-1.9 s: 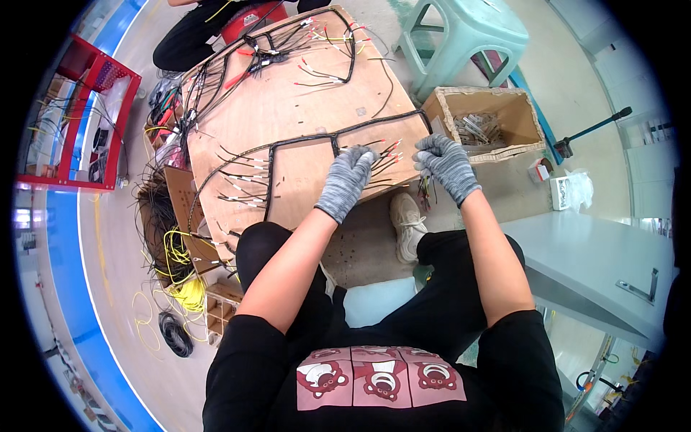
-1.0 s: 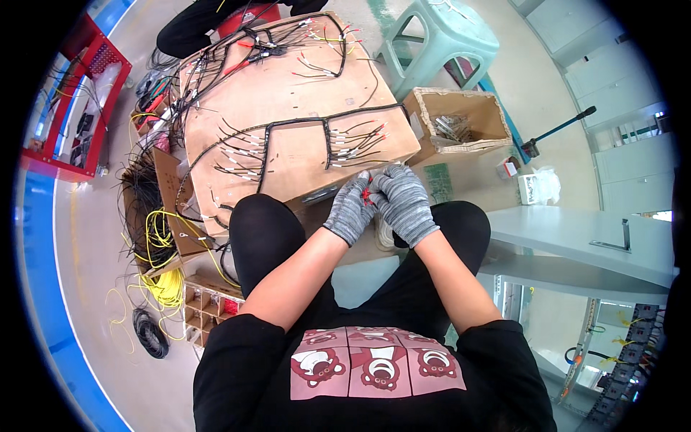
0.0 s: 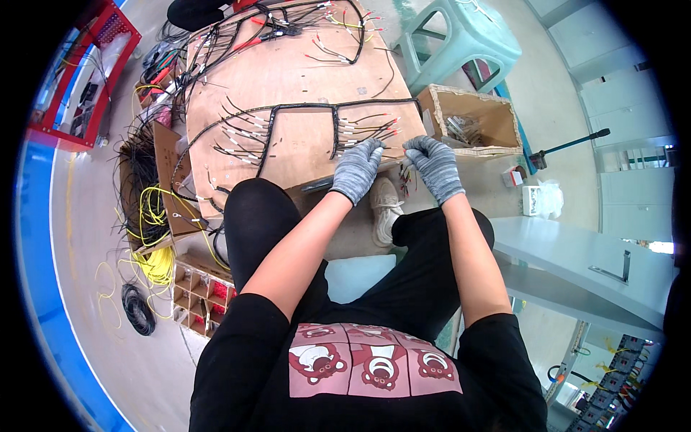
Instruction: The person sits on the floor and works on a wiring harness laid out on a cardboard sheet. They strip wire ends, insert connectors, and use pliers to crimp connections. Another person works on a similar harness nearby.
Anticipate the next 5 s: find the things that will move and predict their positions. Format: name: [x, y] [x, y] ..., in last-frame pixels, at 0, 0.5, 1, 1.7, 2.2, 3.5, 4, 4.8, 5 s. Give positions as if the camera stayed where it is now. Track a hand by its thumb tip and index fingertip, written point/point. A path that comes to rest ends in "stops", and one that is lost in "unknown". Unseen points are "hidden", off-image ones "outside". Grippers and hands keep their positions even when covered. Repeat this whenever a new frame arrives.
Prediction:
left hand: [380, 149]/[379, 145] [380, 148]/[375, 146] [380, 147]/[375, 145] [370, 148]/[371, 140] [387, 174]/[394, 168] unknown
right hand: [409, 152]/[406, 149] [403, 145]/[401, 145] [401, 144]/[400, 143] [413, 147]/[416, 138] [399, 182]/[399, 179] [403, 155]/[406, 149] [414, 161]/[416, 147] [356, 170]/[353, 163] [305, 170]/[301, 163]

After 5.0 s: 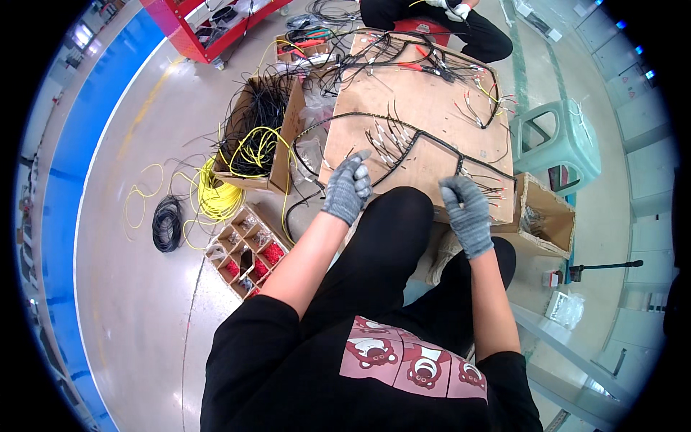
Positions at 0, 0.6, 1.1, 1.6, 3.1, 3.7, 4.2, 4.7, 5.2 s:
black branched wiring harness with white labels: [438, 141] [434, 140] [431, 137] [430, 133] stops
handful of small red terminals: hidden hidden hidden hidden hidden [383, 171] [402, 153] hidden hidden
left hand: [358, 160]/[367, 153] [368, 144]/[367, 144] [375, 147]/[374, 149] [375, 144]/[376, 145] [382, 148]/[380, 146] [370, 156]/[383, 145] [390, 130]/[398, 125] [402, 121]/[398, 120] [412, 122]/[407, 123]
right hand: [446, 190]/[445, 184] [415, 162]/[415, 158] [384, 150]/[385, 145] [381, 139]/[383, 137] [389, 135]/[391, 131] [396, 167]/[396, 156] [411, 143]/[409, 133] [426, 110]/[421, 104] [432, 107]/[429, 106]

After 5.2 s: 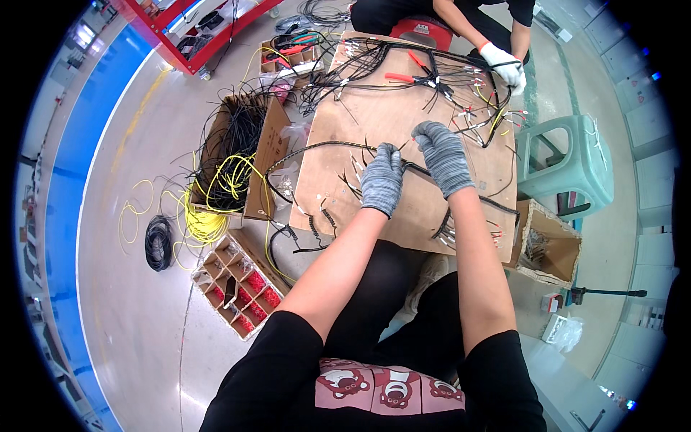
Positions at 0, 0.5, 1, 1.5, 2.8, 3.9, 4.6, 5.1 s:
black branched wiring harness with white labels: [415, 167] [415, 168] [412, 167] [393, 181] [406, 165] [409, 165] [406, 165] [416, 168]
small red wire terminal: [411, 138] [411, 143] [399, 141] [376, 132] stops
small red wire terminal: hidden hidden hidden hidden hidden [406, 148] [394, 149] [368, 138]
left hand: [396, 153]/[391, 153] [398, 155]/[394, 154] [395, 151]/[391, 146] [373, 149]/[385, 149] [374, 153]/[359, 142] [395, 157]/[391, 154] [392, 157]/[387, 150] [375, 168]/[389, 176]
right hand: [420, 137]/[417, 135] [417, 138]/[415, 137] [414, 140]/[410, 132] [390, 172]/[389, 164] [414, 152]/[408, 149] [412, 144]/[413, 142] [405, 151]/[405, 143] [387, 197]/[384, 183]

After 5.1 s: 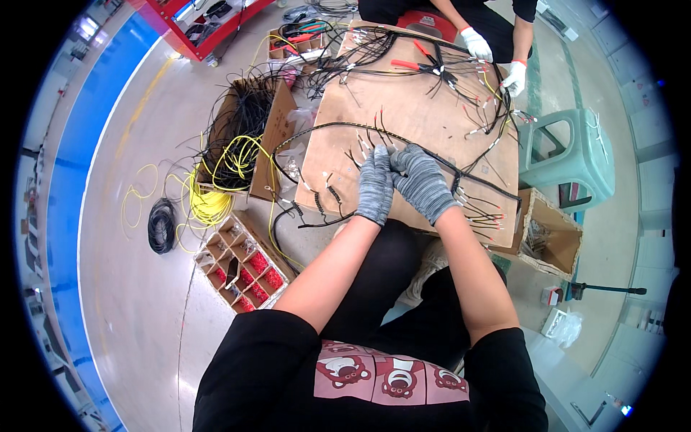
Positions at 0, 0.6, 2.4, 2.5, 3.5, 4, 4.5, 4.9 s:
black branched wiring harness with white labels: [419, 150] [419, 150] [404, 154] [405, 154] [412, 151] stops
left hand: [380, 147]/[394, 155] [369, 144]/[381, 148] [392, 146]/[385, 143] [393, 146]/[386, 144] [406, 145]/[402, 142] stops
right hand: [392, 174]/[389, 161] [387, 162]/[388, 156] [411, 134]/[408, 134] [412, 134]/[408, 133] [420, 140]/[421, 138] stops

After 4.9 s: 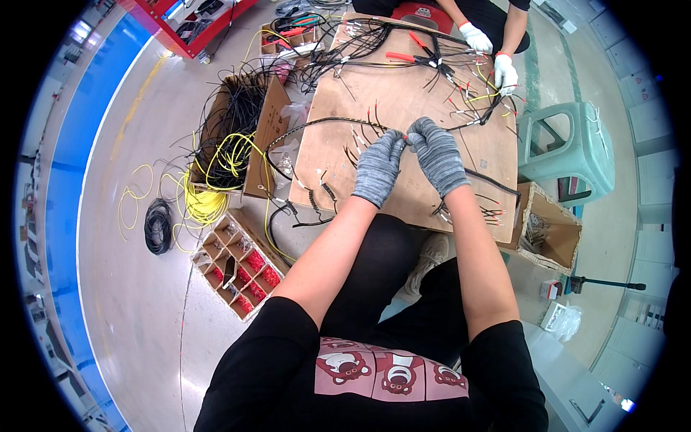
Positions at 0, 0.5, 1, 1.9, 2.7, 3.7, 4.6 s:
black branched wiring harness with white labels: [405, 145] [405, 144] [405, 145] [415, 148] [419, 151] [418, 151] [414, 143]
small red wire terminal: [405, 137] [404, 138] [408, 139] [416, 141] [424, 142] [421, 142] [416, 143]
left hand: [400, 141]/[397, 136] [401, 141]/[397, 136] [397, 143]/[394, 141] [409, 141]/[409, 140] [412, 143]/[414, 145] [414, 143]/[416, 142] [411, 149]/[408, 147]
right hand: [412, 133]/[414, 133] [411, 134]/[414, 134] [411, 134]/[413, 132] [424, 134]/[427, 133] [431, 138]/[429, 142] [427, 139]/[427, 141] [422, 144]/[427, 143]

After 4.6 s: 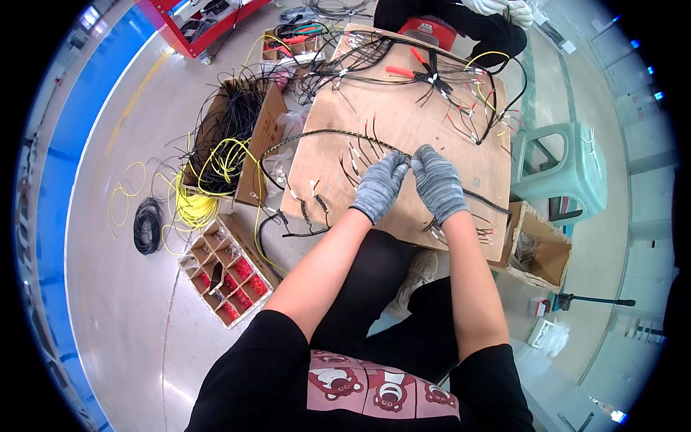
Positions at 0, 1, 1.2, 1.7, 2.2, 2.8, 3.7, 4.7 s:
black branched wiring harness with white labels: [409, 160] [410, 159] [410, 159] [399, 157] [404, 158] [405, 158] [390, 161] [399, 159]
small red wire terminal: [410, 160] [385, 157] [385, 157] hidden hidden hidden hidden hidden
left hand: [406, 165]/[403, 163] [384, 162]/[398, 174] [383, 161]/[399, 170] [355, 149]/[354, 142] [387, 154]/[381, 154] [397, 158]/[391, 156] [368, 153]/[362, 142] [329, 125]/[332, 126]
right hand: [417, 161]/[422, 160] [394, 192]/[393, 179] [394, 187]/[394, 177] [411, 149]/[405, 144] [411, 144]/[412, 143] [414, 149]/[414, 146] [400, 165]/[398, 158] [409, 162]/[406, 159]

